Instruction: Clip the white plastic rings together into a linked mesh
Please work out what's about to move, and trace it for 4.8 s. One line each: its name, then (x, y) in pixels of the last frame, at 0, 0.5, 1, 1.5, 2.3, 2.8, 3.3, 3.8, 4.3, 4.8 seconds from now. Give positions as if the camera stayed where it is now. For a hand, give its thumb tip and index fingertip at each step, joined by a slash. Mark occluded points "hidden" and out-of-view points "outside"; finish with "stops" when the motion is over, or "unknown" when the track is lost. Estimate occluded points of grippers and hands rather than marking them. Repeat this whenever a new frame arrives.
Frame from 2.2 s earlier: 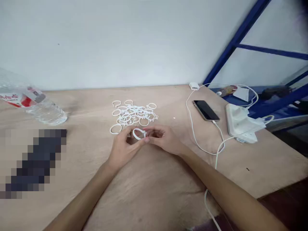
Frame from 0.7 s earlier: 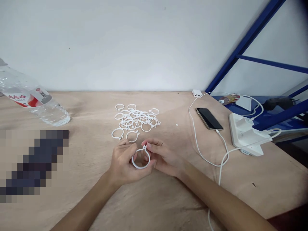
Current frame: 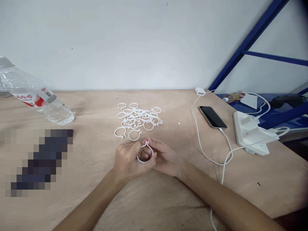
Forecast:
white plastic ring: (145, 153) (145, 154) (160, 164) stops
white plastic ring: (135, 135) (135, 135) (135, 135) (149, 138) (145, 140) (146, 145) (147, 150) (145, 150) (146, 152) (146, 153)
left hand: (152, 151)/(144, 156) (151, 150)/(143, 156) (145, 142)/(141, 131) (145, 145)/(149, 141) (149, 145)/(143, 143) (151, 149)/(140, 150) (153, 151)/(142, 150) (150, 149)/(139, 155) (153, 152)/(141, 154) (153, 154)/(141, 154)
right hand: (147, 138)/(149, 148) (147, 138)/(147, 144) (159, 124)/(159, 128) (157, 127)/(155, 127) (156, 128)/(150, 131) (152, 134)/(147, 135) (150, 137)/(147, 139) (149, 136)/(144, 137) (149, 140)/(145, 142) (149, 140)/(146, 144)

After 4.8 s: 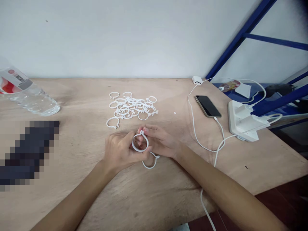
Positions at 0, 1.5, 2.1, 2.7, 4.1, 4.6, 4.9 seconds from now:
white plastic ring: (140, 142) (143, 147) (142, 147) (141, 143) (149, 161) stops
white plastic ring: (113, 122) (113, 122) (113, 122) (113, 122) (114, 122) (105, 122) (103, 121)
left hand: (148, 143)/(135, 144) (150, 147)/(139, 149) (149, 146)/(140, 149) (148, 142)/(138, 147) (109, 127)/(111, 125) (110, 124)/(108, 126) (108, 122)/(109, 122)
right hand: (143, 129)/(140, 134) (143, 129)/(142, 137) (141, 129)/(142, 137) (140, 128)/(139, 134) (147, 121)/(152, 130) (144, 125)/(149, 134) (145, 125)/(150, 133)

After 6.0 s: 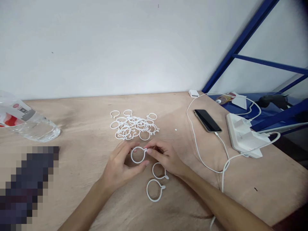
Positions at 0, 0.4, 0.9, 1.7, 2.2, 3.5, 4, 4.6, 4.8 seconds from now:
white plastic ring: (138, 155) (138, 154) (138, 159) (141, 162) (141, 163) (142, 180) stops
white plastic ring: hidden hidden hidden hidden hidden (136, 156) (140, 161) (141, 162) (141, 163)
left hand: (146, 159)/(141, 146) (143, 158)/(142, 146) (143, 161)/(144, 151) (146, 166)/(149, 157) (148, 170)/(150, 155) (139, 162)/(139, 158) (143, 169)/(144, 150) (143, 170)/(146, 154) (142, 170)/(146, 156)
right hand: (147, 149)/(143, 149) (147, 148)/(143, 146) (146, 157)/(144, 152) (148, 160)/(148, 164) (148, 161)/(149, 163) (149, 159)/(145, 148) (147, 161)/(146, 157) (148, 161)/(146, 160) (148, 162)/(146, 162)

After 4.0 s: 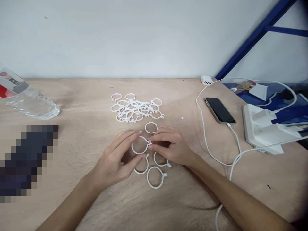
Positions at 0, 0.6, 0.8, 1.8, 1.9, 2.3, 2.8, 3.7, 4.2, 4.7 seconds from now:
white plastic ring: (140, 145) (141, 147) (140, 148) (142, 153) (142, 153) (140, 150) (138, 149) stops
left hand: (143, 154)/(145, 133) (142, 155)/(147, 139) (142, 155)/(147, 140) (142, 159)/(149, 152) (143, 159)/(150, 152) (140, 155)/(147, 142) (140, 154)/(147, 141) (142, 153)/(147, 141) (140, 152)/(145, 145) (144, 153)/(149, 141)
right hand: (148, 146)/(146, 142) (149, 146)/(146, 145) (148, 147)/(147, 147) (147, 156)/(153, 159) (147, 157)/(154, 159) (149, 151)/(149, 154) (155, 132)/(151, 134) (157, 130)/(153, 127) (156, 133)/(152, 129) (154, 135)/(148, 134)

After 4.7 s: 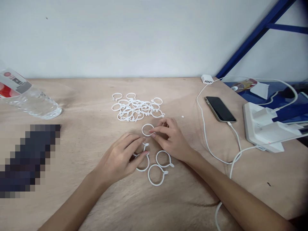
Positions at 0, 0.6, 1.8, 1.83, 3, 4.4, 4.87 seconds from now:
white plastic ring: (139, 149) (138, 148) (130, 170) stops
white plastic ring: (148, 130) (146, 130) (141, 143) (141, 143) (138, 147) (140, 151) (140, 151)
white plastic ring: (157, 114) (157, 114) (157, 114) (157, 114) (157, 114) (141, 140) (138, 140)
left hand: (145, 151)/(150, 140) (146, 153)/(148, 134) (144, 150)/(148, 133) (144, 149)/(148, 133) (142, 151)/(147, 141) (146, 150)/(144, 129) (141, 147)/(145, 132)
right hand: (154, 133)/(149, 132) (148, 143)/(145, 145) (149, 143)/(146, 141) (149, 142)/(146, 140) (150, 146)/(147, 151) (150, 142)/(144, 145) (150, 137)/(144, 131)

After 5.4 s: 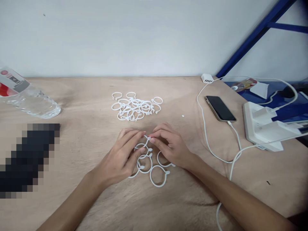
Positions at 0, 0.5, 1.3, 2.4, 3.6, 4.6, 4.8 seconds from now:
white plastic ring: (140, 142) (140, 142) (129, 150) stops
white plastic ring: hidden (124, 116) (124, 116) (119, 118) (114, 118) stops
white plastic ring: hidden hidden hidden (124, 127) (118, 120) (117, 127) (119, 125)
left hand: (142, 148)/(149, 134) (144, 151)/(149, 133) (127, 131)/(127, 122) (116, 124)/(114, 120) (113, 122)/(111, 120) (114, 123)/(111, 121) (116, 123)/(111, 121)
right hand: (151, 138)/(149, 140) (151, 139)/(147, 139) (151, 143)/(145, 141) stops

